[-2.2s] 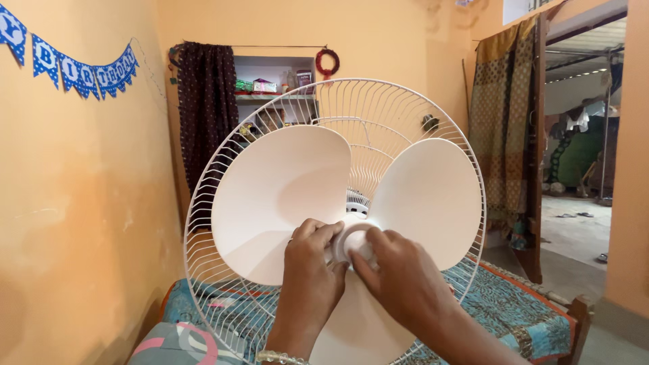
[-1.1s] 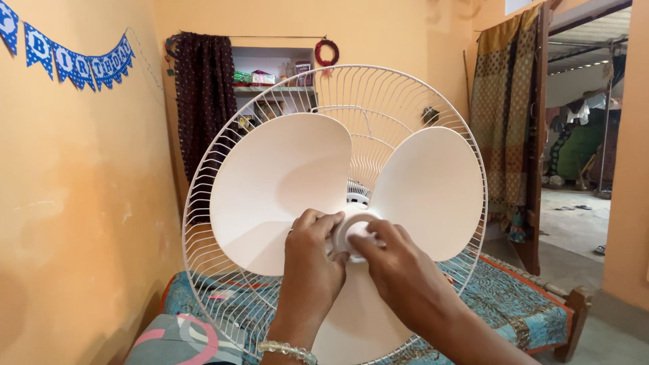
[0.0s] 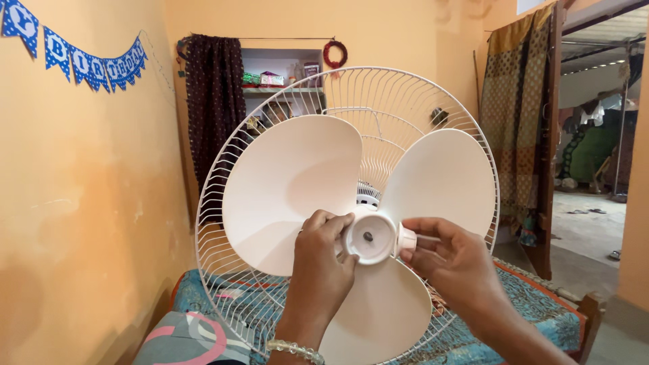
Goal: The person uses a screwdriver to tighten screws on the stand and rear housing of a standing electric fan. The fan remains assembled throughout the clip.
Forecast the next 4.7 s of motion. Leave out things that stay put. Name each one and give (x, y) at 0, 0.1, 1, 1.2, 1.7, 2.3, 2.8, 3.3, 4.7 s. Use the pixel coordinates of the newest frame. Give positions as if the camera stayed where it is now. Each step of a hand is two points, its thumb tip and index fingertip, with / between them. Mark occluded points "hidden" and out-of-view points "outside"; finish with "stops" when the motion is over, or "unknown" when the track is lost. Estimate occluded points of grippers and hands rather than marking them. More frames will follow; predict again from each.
white plastic fan blade cap: (406, 240) (404, 243) (409, 232) (387, 273) (374, 289) (369, 297) (367, 297) (379, 244) (362, 241)
left hand: (355, 255)/(351, 217) (358, 259)/(351, 218) (359, 243)/(351, 209) (356, 240)/(351, 210) (356, 239)/(351, 209) (357, 239)/(347, 207) (356, 238)/(346, 207) (353, 239)/(349, 208) (339, 256)/(350, 213)
right hand: (399, 248)/(404, 227) (401, 243)/(406, 231) (418, 229)/(416, 219) (391, 278)/(382, 241) (372, 285)/(368, 237) (368, 291)/(374, 241) (368, 292)/(373, 243) (377, 257)/(392, 235) (361, 250)/(369, 229)

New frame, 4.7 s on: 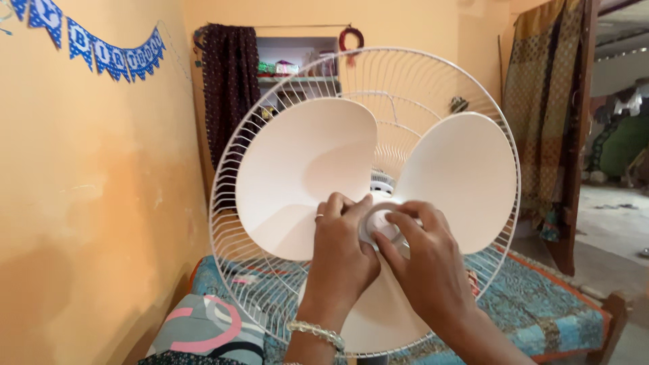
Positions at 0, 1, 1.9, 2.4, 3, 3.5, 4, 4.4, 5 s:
left hand: (359, 240)/(370, 198) (350, 239)/(369, 198) (356, 245)/(368, 191) (356, 250)/(370, 198) (357, 247)/(372, 199) (355, 250)/(373, 201) (374, 262)/(360, 198) (373, 250)/(354, 191) (370, 254)/(351, 191)
right hand: (381, 235)/(390, 213) (378, 243)/(383, 219) (383, 234)/(390, 205) (394, 229)/(387, 214) (390, 248)/(379, 221) (376, 242)/(391, 222) (380, 245)/(389, 215) (385, 252)/(376, 228) (391, 251)/(376, 226)

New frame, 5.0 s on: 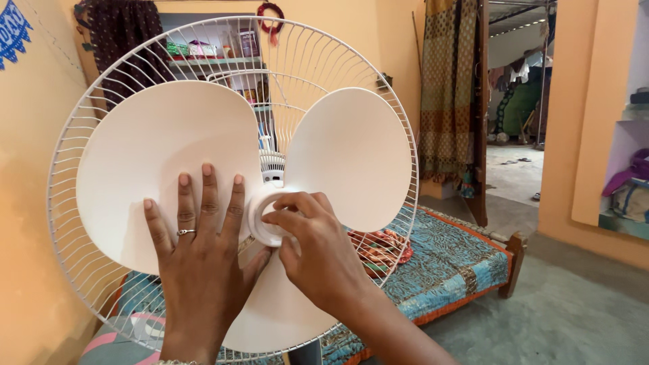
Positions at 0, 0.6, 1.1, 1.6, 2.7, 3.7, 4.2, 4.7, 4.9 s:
left hand: (270, 246)/(236, 180) (268, 246)/(235, 180) (269, 246)/(235, 180) (267, 241)/(233, 178) (266, 249)/(233, 173) (276, 241)/(244, 178) (262, 233)/(250, 180) (228, 222)/(251, 178) (228, 220)/(249, 175)
right hand: (286, 240)/(265, 216) (285, 236)/(267, 222) (273, 233)/(290, 213) (277, 235)/(265, 220) (288, 237)/(265, 220) (262, 229)/(284, 208) (269, 233)/(272, 209) (261, 223)/(289, 215) (259, 223)/(284, 212)

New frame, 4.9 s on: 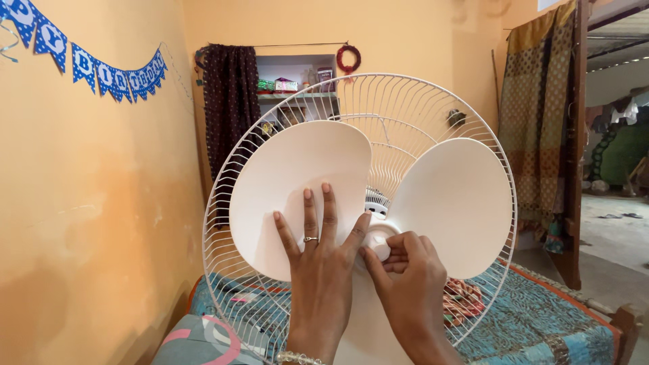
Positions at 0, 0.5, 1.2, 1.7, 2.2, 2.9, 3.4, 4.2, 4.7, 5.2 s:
white standing fan: (366, 219) (366, 218) (364, 218) (363, 219) (358, 221) (358, 222) (359, 221) (357, 228) (362, 227) (372, 234)
left hand: (344, 246)/(366, 208) (347, 245)/(365, 211) (348, 240)/(366, 212) (347, 239)/(368, 211) (353, 238)/(369, 216) (359, 242)/(365, 217) (354, 238)/(365, 214) (245, 232)/(179, 192) (225, 220)/(210, 236) (318, 247)/(297, 274)
right hand: (365, 252)/(387, 245) (370, 257)/(382, 241) (376, 262)/(377, 252) (377, 264)/(376, 251) (364, 266)/(381, 248) (370, 261)/(374, 251) (384, 268)/(367, 252) (360, 343)/(376, 262) (317, 333)/(370, 265) (384, 266)/(384, 260)

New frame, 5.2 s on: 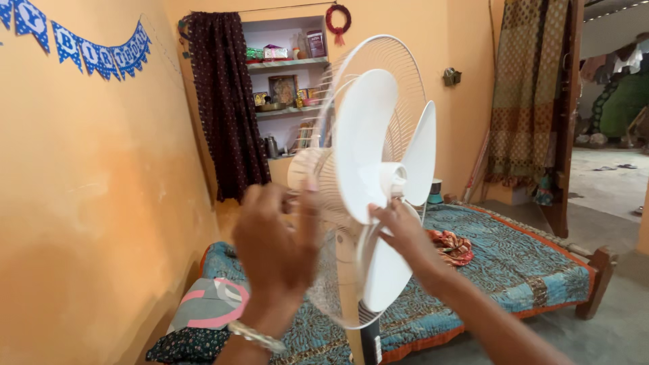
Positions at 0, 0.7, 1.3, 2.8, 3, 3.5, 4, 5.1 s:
white standing fan: (363, 182) (374, 175) (364, 184) (371, 184) (374, 197) stops
green and yellow screwdriver: hidden hidden hidden hidden hidden outside outside (515, 345)
left hand: (310, 186)/(295, 215) (395, 176)/(372, 195) (325, 236)/(305, 231) (406, 297)/(343, 294) (508, 341)/(432, 317) outside outside (471, 271)/(456, 277)
right hand: (374, 210)/(376, 208) (453, 113)/(448, 117) (375, 205)/(396, 158) (474, 242)/(474, 216) (521, 318)/(520, 268) outside outside (506, 357)/(512, 347)

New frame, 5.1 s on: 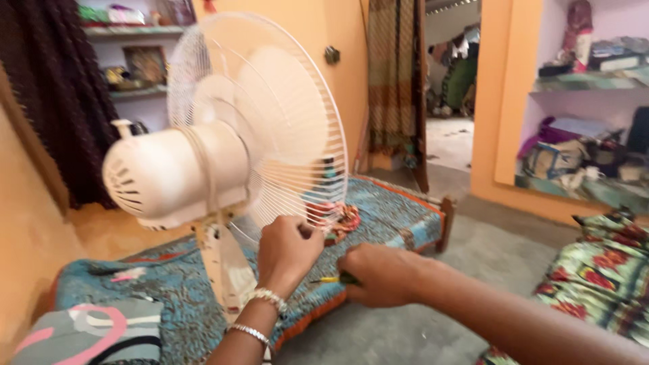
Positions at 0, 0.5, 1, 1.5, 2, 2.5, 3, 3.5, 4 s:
green and yellow screwdriver: (335, 279) (255, 217) (241, 213) (241, 213) (240, 215) (240, 221) (243, 218) stops
left hand: (321, 229)/(312, 237) (223, 234)/(203, 230) (238, 228)/(205, 212) (240, 229)/(205, 214) (242, 233)/(209, 218) (238, 241)/(214, 220) (240, 240)/(217, 222) (240, 233)/(210, 221) (238, 231)/(212, 225)
right hand: (348, 292)/(355, 283) (285, 240)/(278, 227) (264, 237)/(260, 225) (256, 231)/(260, 228) (268, 244)/(260, 218) (257, 238)/(258, 221) (247, 220)/(265, 230) (254, 223)/(259, 213) (261, 239)/(256, 222)

